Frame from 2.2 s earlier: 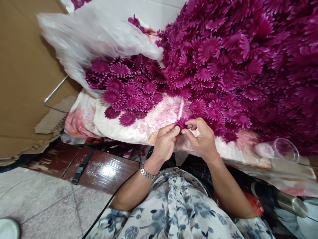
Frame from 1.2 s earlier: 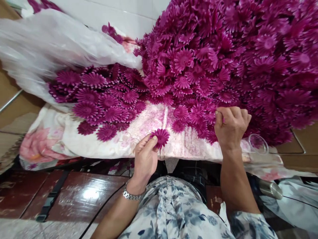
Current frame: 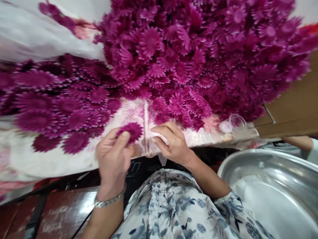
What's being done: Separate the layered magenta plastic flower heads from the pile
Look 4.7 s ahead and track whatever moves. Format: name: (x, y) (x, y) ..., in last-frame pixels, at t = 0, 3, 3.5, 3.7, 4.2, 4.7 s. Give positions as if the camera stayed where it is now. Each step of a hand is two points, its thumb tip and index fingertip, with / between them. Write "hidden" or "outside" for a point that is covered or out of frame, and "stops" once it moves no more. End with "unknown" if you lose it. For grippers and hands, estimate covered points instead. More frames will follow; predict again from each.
clear plastic cup: (234, 123) (241, 123) (237, 126) (200, 129) hidden outside
layered magenta flower head stack: (131, 133) hidden (115, 134) (114, 135) (112, 142) hidden
right hand: (153, 137)/(150, 133) (218, 123)/(248, 104) (229, 127)/(248, 112) unknown

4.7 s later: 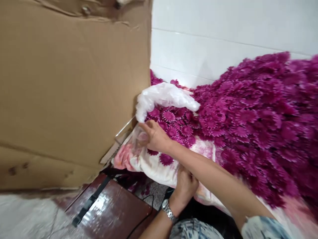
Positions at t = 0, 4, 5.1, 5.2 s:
clear plastic cup: (140, 136) hidden (155, 137) (155, 137)
right hand: (139, 143)/(138, 125) (232, 212)/(219, 195) (248, 187)/(245, 188) (260, 184)/(256, 184)

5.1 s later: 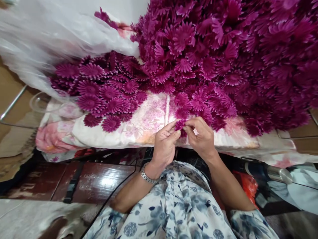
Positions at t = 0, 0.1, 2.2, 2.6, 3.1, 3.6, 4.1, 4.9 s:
layered magenta flower head stack: (182, 127) (183, 129) (189, 127) (186, 123) (191, 121) (192, 125) (188, 120) (189, 122)
right hand: (188, 125)/(186, 126) (199, 119)/(197, 119) (189, 123)/(187, 125) (218, 97)/(215, 101) (212, 116)/(211, 111) (204, 117)/(203, 122) (187, 124)/(190, 123) (188, 121)/(189, 125)

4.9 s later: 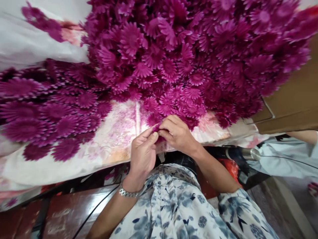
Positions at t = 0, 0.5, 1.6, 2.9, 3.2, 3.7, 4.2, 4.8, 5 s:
layered magenta flower head stack: (158, 131) (158, 133) (152, 134) (152, 135) (151, 134) (157, 130) (153, 129) (157, 127) (158, 131)
left hand: (163, 133)/(160, 127) (158, 132)/(155, 130) (151, 133)/(150, 131) (152, 134)/(149, 131) (148, 132)/(146, 131) (148, 132)/(154, 130) (152, 132)/(148, 142) (156, 131)/(160, 129) (157, 126)/(161, 126)
right hand: (157, 130)/(160, 134) (165, 124)/(162, 129) (159, 127)/(157, 131) (156, 136)/(156, 131) (169, 124)/(163, 123) (165, 121)/(160, 120) (156, 128)/(157, 118) (162, 127)/(161, 130) (161, 125)/(166, 133)

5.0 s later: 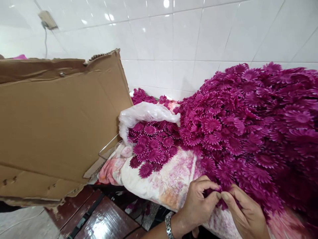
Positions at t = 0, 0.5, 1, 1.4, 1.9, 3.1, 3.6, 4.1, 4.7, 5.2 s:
layered magenta flower head stack: (220, 197) (228, 190) hidden hidden hidden hidden hidden hidden hidden hidden
layered magenta flower head stack: hidden hidden hidden (215, 185) (219, 200) (215, 196) (214, 199) (219, 203) (217, 201) (223, 205)
left hand: (221, 193)/(224, 194) (220, 180)/(225, 187) (221, 165)/(226, 164) (219, 185)/(209, 175) (222, 206)/(217, 192) (217, 202)/(214, 194) (214, 199)/(213, 196) (219, 204)/(215, 197) (222, 205)/(216, 196) (224, 204)/(220, 204)
right hand: (224, 193)/(226, 205) (234, 197)/(251, 217) (275, 175)/(279, 173) (228, 200)/(228, 196) (225, 204)/(225, 203) (224, 197)/(229, 191) (258, 180)/(261, 175) (235, 189)/(234, 193) (221, 196)/(222, 204) (224, 200)/(227, 199)

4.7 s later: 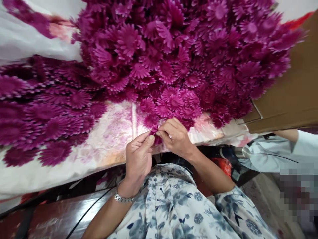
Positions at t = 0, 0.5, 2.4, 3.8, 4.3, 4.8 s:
layered magenta flower head stack: (156, 135) (160, 136) (159, 133) (161, 128) (163, 116) (151, 113)
left hand: (158, 137)/(154, 132) (160, 135)/(158, 137) (160, 133)/(157, 135) (157, 127)/(153, 126) (161, 115)/(158, 112) (159, 108)/(152, 108)
right hand: (157, 130)/(161, 136) (160, 132)/(163, 130) (157, 127)/(160, 131) (157, 128)/(158, 124) (165, 110)/(166, 113) (156, 107)/(156, 109)

